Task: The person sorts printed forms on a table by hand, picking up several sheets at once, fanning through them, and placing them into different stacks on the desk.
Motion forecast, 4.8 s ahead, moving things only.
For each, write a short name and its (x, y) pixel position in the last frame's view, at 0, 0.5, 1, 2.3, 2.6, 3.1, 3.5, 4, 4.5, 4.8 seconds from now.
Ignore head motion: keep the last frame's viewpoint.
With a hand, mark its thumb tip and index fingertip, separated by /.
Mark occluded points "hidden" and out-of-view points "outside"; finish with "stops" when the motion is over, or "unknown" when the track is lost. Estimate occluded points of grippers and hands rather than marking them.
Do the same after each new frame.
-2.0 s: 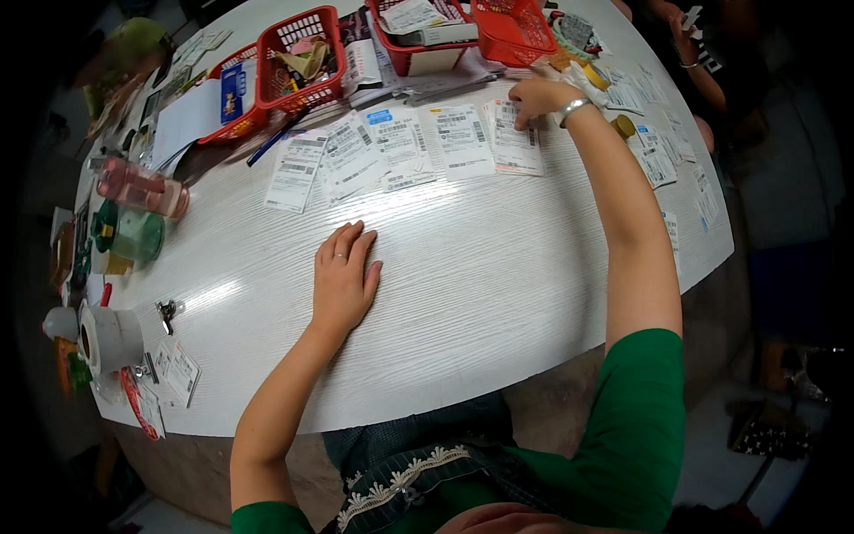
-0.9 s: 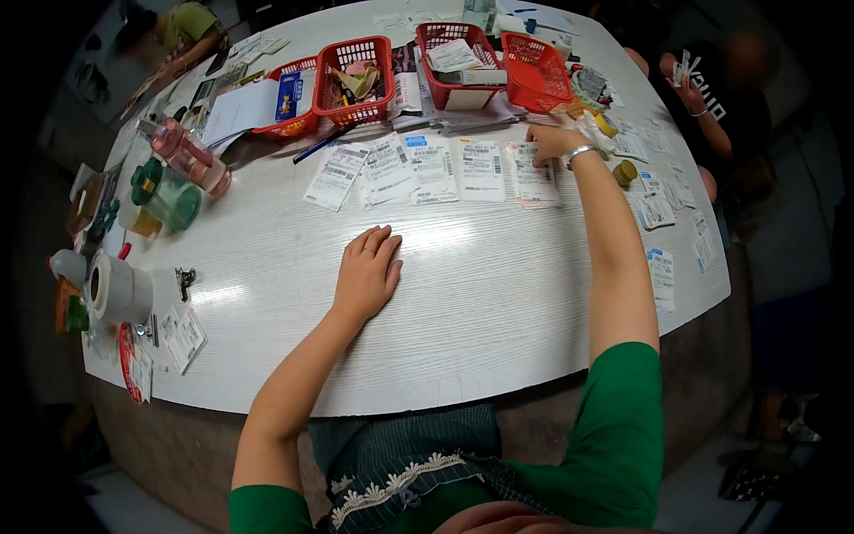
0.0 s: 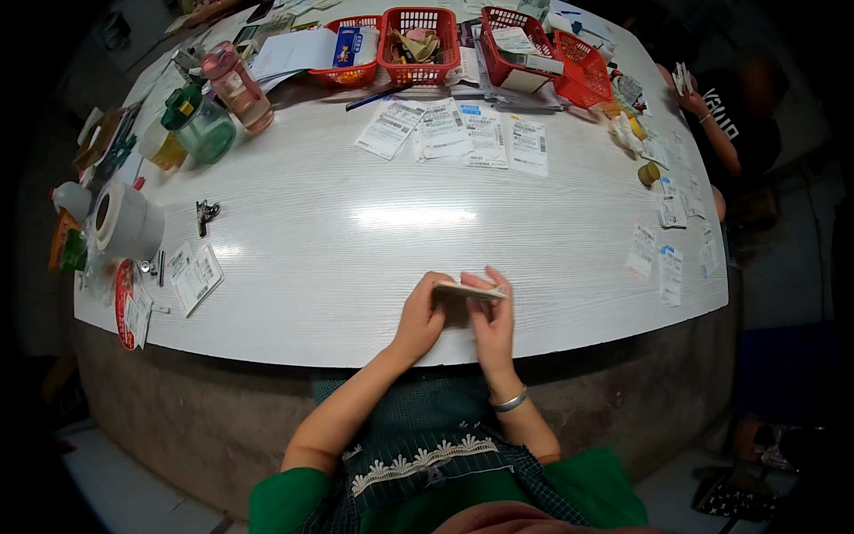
stack of printed shipping labels: (468, 290) (415, 324) (390, 325) (362, 314) (366, 313) (375, 323) (425, 317) (578, 220) (418, 308) (395, 323)
shipping label marked 371 F29: hidden (414, 326) (390, 330) (365, 317) (371, 317) (381, 328) (428, 322) (581, 222) (422, 309) (395, 326)
left hand: (443, 298)/(449, 284) (406, 351)/(419, 334) (395, 356)/(407, 345) (379, 346)/(385, 334) (381, 348)/(384, 332) (390, 358)/(394, 342) (431, 355)/(443, 345) (420, 321)/(430, 301) (421, 340)/(432, 328) (400, 357)/(412, 343)
right hand: (470, 298)/(476, 274) (442, 341)/(441, 339) (429, 335)/(422, 324) (464, 207)/(456, 185) (455, 381)/(445, 372) (418, 352)/(421, 340) (443, 343)/(455, 345) (583, 245)/(575, 249) (441, 332)/(451, 338) (417, 346)/(431, 349)

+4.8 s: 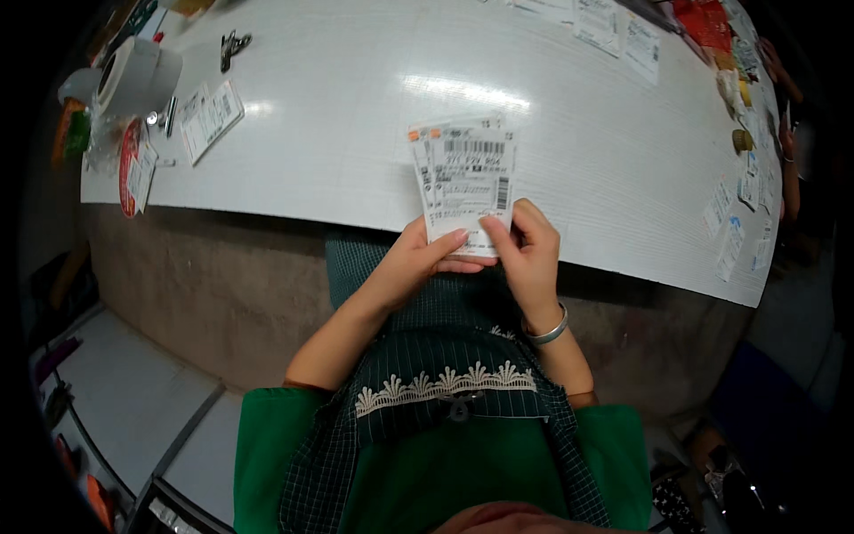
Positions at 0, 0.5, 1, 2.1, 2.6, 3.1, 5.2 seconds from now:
stack of printed shipping labels: (464, 187) (426, 182) (451, 180) (463, 181) (465, 178) (449, 172) (385, 155)
shipping label marked 371 F29: (471, 190) (476, 198) (578, 173) stops
shipping label marked 507 H401: hidden (418, 171) (474, 188) (497, 191) (619, 184) (643, 200) (643, 200)
shipping label with yellow logo: hidden hidden hidden hidden (489, 184) (490, 182) (540, 150)
left hand: (463, 231)/(477, 217) (456, 232)/(462, 212) (466, 225)/(467, 202) (465, 227)/(469, 208) (468, 223)/(472, 209) (461, 218)/(466, 203) (419, 203)/(420, 182)
right hand: (487, 222)/(501, 230) (495, 224)/(503, 229) (552, 204)/(565, 210) (514, 223)/(531, 235) (624, 217)/(618, 231) (510, 222)/(522, 226) (494, 150)/(507, 165)

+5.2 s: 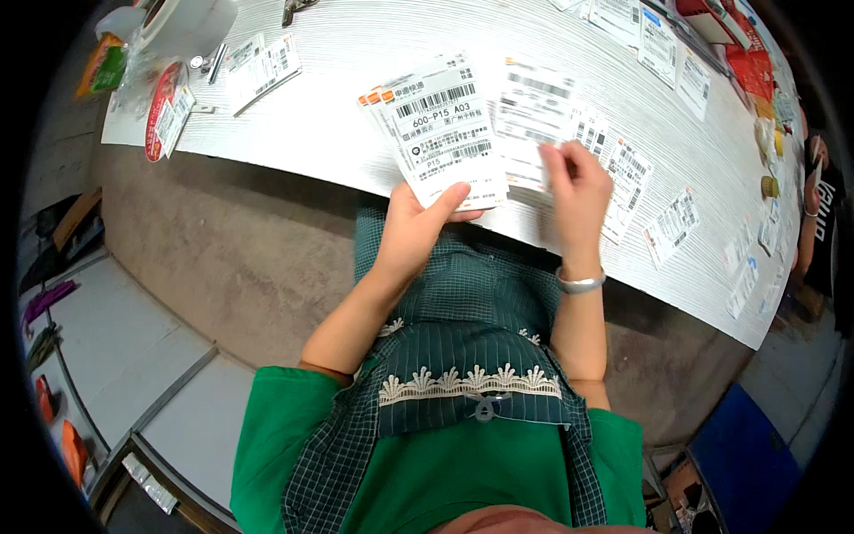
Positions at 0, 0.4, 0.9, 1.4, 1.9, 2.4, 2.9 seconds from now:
stack of printed shipping labels: (438, 133) (391, 139) (425, 146) (419, 133) (416, 131) (448, 138) (514, 172)
shipping label with orange logo: (535, 123) (492, 109) stops
shipping label marked 600-P15: (446, 138) (442, 143) (504, 179) (720, 266) (638, 242) (660, 227) (664, 227)
left hand: (464, 187)/(468, 167) (441, 186)/(440, 163) (451, 204)/(465, 195) (435, 177)/(444, 167) (431, 173)/(441, 165) (462, 190)/(471, 182) (517, 230)/(515, 210)
right hand: (543, 150)/(553, 167) (476, 170)/(493, 176) (514, 215)/(526, 226) (712, 289)/(699, 294) (659, 262)/(656, 248) (666, 250)/(664, 262) (593, 242)/(590, 241)

